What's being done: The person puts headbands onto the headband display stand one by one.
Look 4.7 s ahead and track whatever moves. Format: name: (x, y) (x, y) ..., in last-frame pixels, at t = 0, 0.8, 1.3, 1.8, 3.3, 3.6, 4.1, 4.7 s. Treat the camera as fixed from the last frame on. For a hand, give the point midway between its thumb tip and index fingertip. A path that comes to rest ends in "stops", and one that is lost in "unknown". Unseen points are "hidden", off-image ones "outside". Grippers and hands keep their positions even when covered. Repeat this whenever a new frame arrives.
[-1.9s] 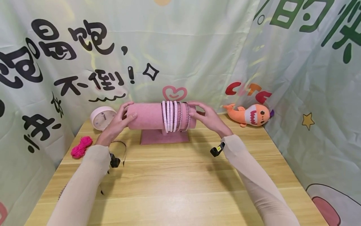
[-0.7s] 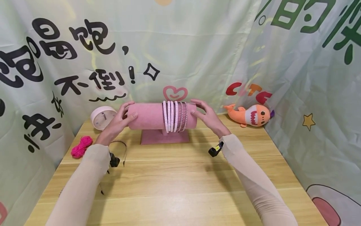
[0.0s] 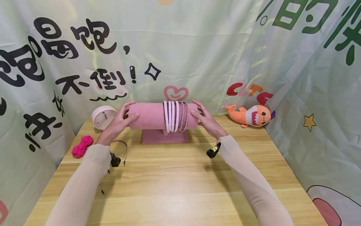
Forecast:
pink velvet headband display stand: (163, 119) (166, 121) (176, 126) (184, 129) stops
left hand: (138, 107) (140, 109) (150, 114) (159, 117) (136, 119) (122, 125) (111, 138) (108, 147)
right hand: (195, 105) (198, 107) (209, 112) (219, 115) stops

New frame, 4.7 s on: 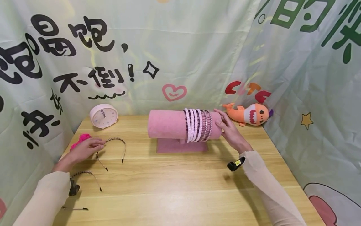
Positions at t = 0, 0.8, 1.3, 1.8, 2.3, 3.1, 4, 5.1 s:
thin beaded headband: (105, 141) (104, 141) (104, 141) (103, 142) (104, 141) (105, 136) (116, 126) (141, 122)
left hand: (106, 145) (105, 144) (103, 145) (103, 142) (104, 144) (107, 136) (118, 125) (143, 116)

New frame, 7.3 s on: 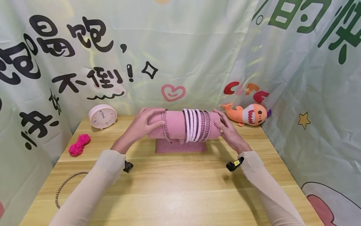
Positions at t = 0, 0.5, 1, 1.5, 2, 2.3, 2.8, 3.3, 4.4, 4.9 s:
thin beaded headband: (62, 185) (62, 185) (62, 185) (62, 185) (62, 185) (62, 185) (62, 185) (62, 185) (87, 165) (96, 157)
left hand: (168, 116) (173, 116) (175, 116) (166, 115) (126, 127) (106, 140) (88, 159) (80, 174) (98, 160) (108, 152)

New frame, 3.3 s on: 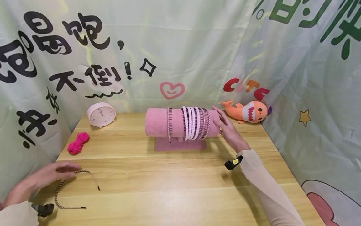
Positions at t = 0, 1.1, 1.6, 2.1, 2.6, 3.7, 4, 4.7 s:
thin beaded headband: (61, 182) (84, 165) (93, 156) (94, 157) (94, 157) (97, 155) (97, 155) (96, 149)
left hand: (79, 172) (97, 159) (107, 150) (94, 160) (96, 162) (102, 152) (102, 152) (103, 147)

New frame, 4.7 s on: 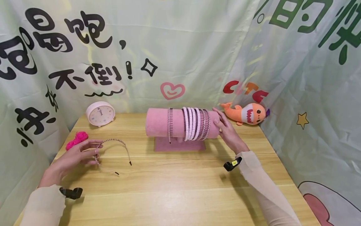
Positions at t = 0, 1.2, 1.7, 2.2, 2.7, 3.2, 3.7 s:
thin beaded headband: (98, 148) (122, 125) (136, 121) (145, 120) (148, 120) (149, 121) (153, 121)
left hand: (102, 147) (125, 124) (139, 118) (148, 116) (151, 113) (151, 114) (155, 115)

